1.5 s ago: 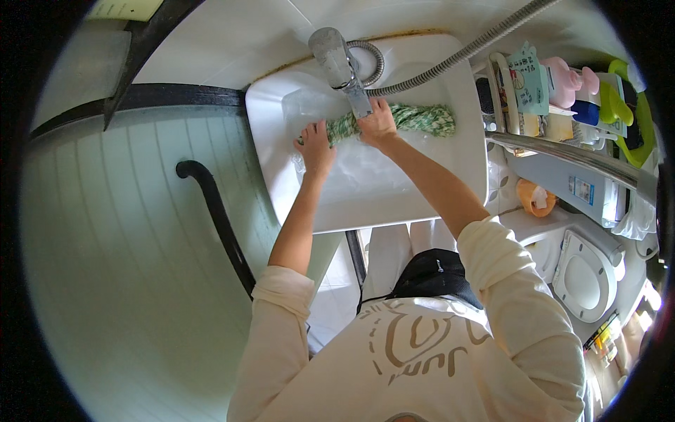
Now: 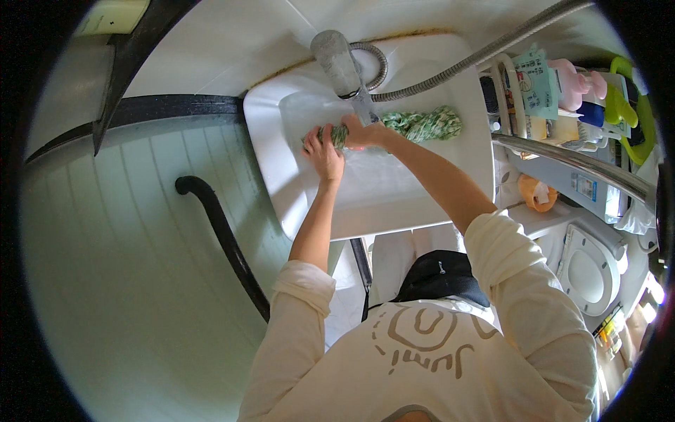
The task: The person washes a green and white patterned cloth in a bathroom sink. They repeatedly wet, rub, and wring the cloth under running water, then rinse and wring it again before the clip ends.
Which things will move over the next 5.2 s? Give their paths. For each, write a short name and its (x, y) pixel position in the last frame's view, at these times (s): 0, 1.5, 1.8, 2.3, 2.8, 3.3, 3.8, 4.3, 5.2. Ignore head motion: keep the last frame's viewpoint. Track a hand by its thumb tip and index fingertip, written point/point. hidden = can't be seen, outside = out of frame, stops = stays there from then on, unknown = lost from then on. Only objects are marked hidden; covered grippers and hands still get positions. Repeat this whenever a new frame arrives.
green and white patterned cloth: (382, 128) (373, 132) (368, 134) (369, 133) (368, 134) (373, 133) (359, 134) (357, 138) (368, 132)
left hand: (333, 146)/(329, 127) (376, 135)/(379, 118) (375, 128)/(377, 120) (378, 135)/(376, 114) (317, 124)/(331, 134) (316, 123)/(323, 136) (375, 130)/(377, 112) (373, 130)/(376, 115) (360, 148)/(346, 131)
right hand: (355, 143)/(346, 135) (421, 130)/(416, 116) (418, 143)/(420, 143) (413, 156)/(424, 126) (419, 144)/(415, 119) (419, 144)/(415, 120) (413, 144)/(409, 139) (403, 153)/(392, 149) (375, 132)/(373, 119)

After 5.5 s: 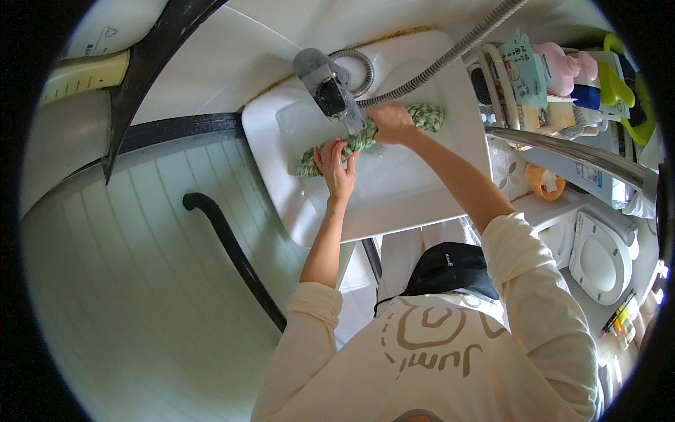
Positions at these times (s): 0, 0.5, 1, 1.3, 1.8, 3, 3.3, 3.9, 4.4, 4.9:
left hand: (354, 152)/(344, 143) (345, 165)/(341, 152) (343, 166)/(341, 150) (349, 164)/(341, 150) (346, 156)/(325, 152) (372, 156)/(366, 131) (376, 153)/(367, 130) (371, 141)/(361, 121) (379, 140)/(364, 117) (377, 144)/(365, 121)
right hand: (380, 132)/(374, 121) (381, 136)/(373, 121) (393, 144)/(391, 144) (388, 137)/(381, 120) (359, 149)/(352, 139) (427, 141)/(413, 112) (424, 136)/(418, 119) (408, 157)/(403, 156) (415, 142)/(413, 118) (399, 159)/(400, 158)

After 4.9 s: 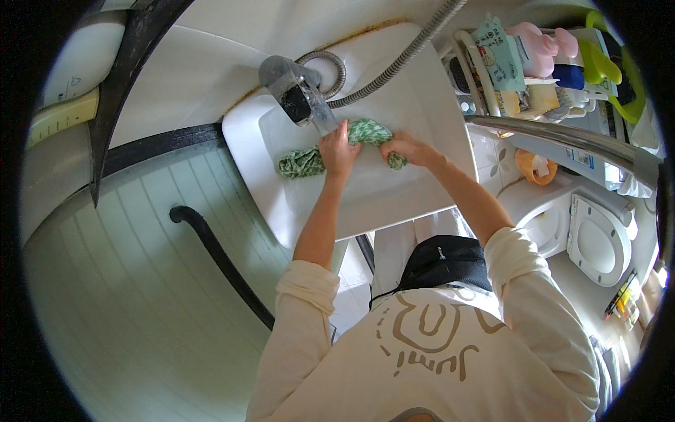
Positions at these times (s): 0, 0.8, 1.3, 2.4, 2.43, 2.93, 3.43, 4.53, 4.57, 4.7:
green and white patterned cloth: (344, 142) (353, 135) (349, 131) (357, 136) (357, 136) (358, 136) (354, 143) stops
left hand: (359, 142)/(345, 120) (353, 160)/(330, 130) (338, 158)/(325, 136) (315, 172)/(311, 155) (315, 171)/(311, 155) (319, 169)/(310, 150) (326, 173)/(309, 151) (345, 155)/(343, 134) (348, 155)/(346, 134) (352, 153)/(353, 134)
right hand: (382, 155)/(382, 155) (393, 133)/(378, 106) (374, 120)/(371, 113) (341, 158)/(332, 143) (341, 159)/(333, 144) (344, 154)/(345, 150) (381, 144)/(359, 119) (403, 145)/(388, 122) (406, 143)/(391, 122) (407, 136)/(395, 117)

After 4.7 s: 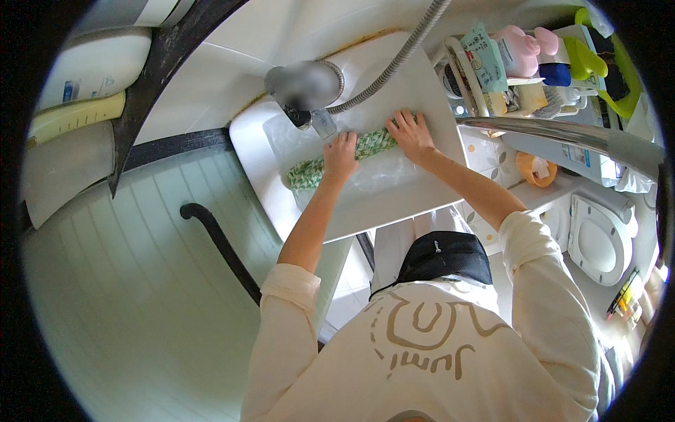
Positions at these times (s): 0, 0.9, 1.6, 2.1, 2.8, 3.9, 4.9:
green and white patterned cloth: (356, 149) (350, 154) (348, 149) (352, 156) (351, 161) (345, 146) (347, 144)
left hand: (353, 156)/(353, 137) (348, 150)/(350, 137) (355, 150)/(353, 129) (368, 166)/(360, 141) (367, 164)/(360, 141) (357, 157)/(340, 141) (328, 168)/(312, 148)
right hand: (405, 139)/(393, 121) (394, 168)/(388, 162) (397, 131)/(390, 116) (402, 141)/(401, 138) (393, 163)/(396, 164) (387, 139)/(388, 134) (353, 155)/(341, 140)

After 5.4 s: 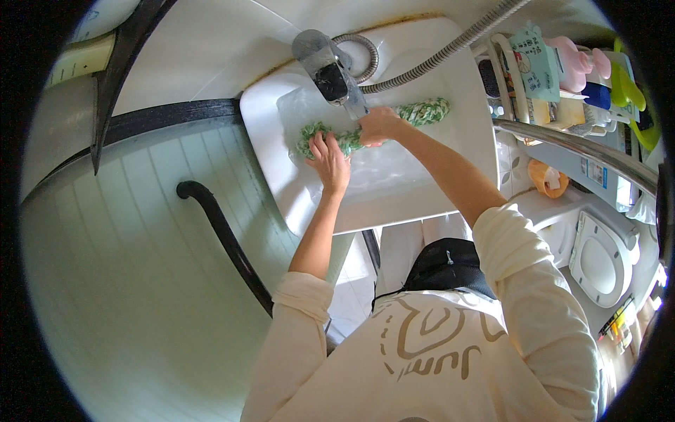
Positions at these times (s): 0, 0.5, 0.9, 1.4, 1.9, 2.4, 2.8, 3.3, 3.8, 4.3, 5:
left hand: (348, 155)/(332, 137) (352, 155)/(335, 132) (331, 157)/(320, 131) (334, 153)/(329, 142) (349, 162)/(334, 137) (350, 150)/(346, 126) (344, 149)/(343, 130) (391, 140)/(394, 111) (387, 139)/(393, 119) (397, 140)/(396, 115) (397, 137)/(392, 112)
right hand: (378, 143)/(376, 141) (381, 141)/(373, 130) (350, 153)/(339, 132) (357, 149)/(357, 149) (351, 152)/(340, 132) (386, 135)/(375, 115) (385, 137)/(376, 126) (437, 132)/(428, 107) (417, 143)/(416, 146) (422, 139)/(423, 114) (420, 137)/(420, 129)

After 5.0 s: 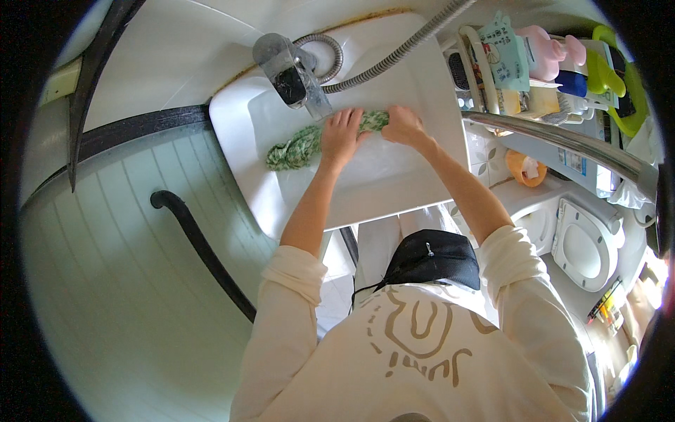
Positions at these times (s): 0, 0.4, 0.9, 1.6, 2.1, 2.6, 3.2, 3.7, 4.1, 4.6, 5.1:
green and white patterned cloth: (334, 134) (340, 122) (349, 120) (339, 123) (337, 141) (336, 136) (341, 145) (343, 133) (336, 141) (334, 129) (339, 129)
left hand: (368, 134)/(361, 110) (330, 153)/(310, 130) (312, 146)/(306, 145) (307, 154)/(293, 145) (282, 161)/(285, 167) (291, 187)/(296, 183) (308, 151)/(290, 133) (278, 140)/(279, 146) (322, 152)/(311, 127) (313, 134)/(296, 114) (309, 136)/(287, 123)
right hand: (391, 133)/(390, 126) (394, 111)/(380, 91) (398, 150)/(387, 139) (386, 106)/(394, 119) (393, 127)/(386, 137) (385, 104)/(369, 99) (377, 114)/(403, 101) (403, 122)/(403, 107) (389, 129)/(382, 96) (366, 90)/(359, 75) (389, 92)/(379, 72)

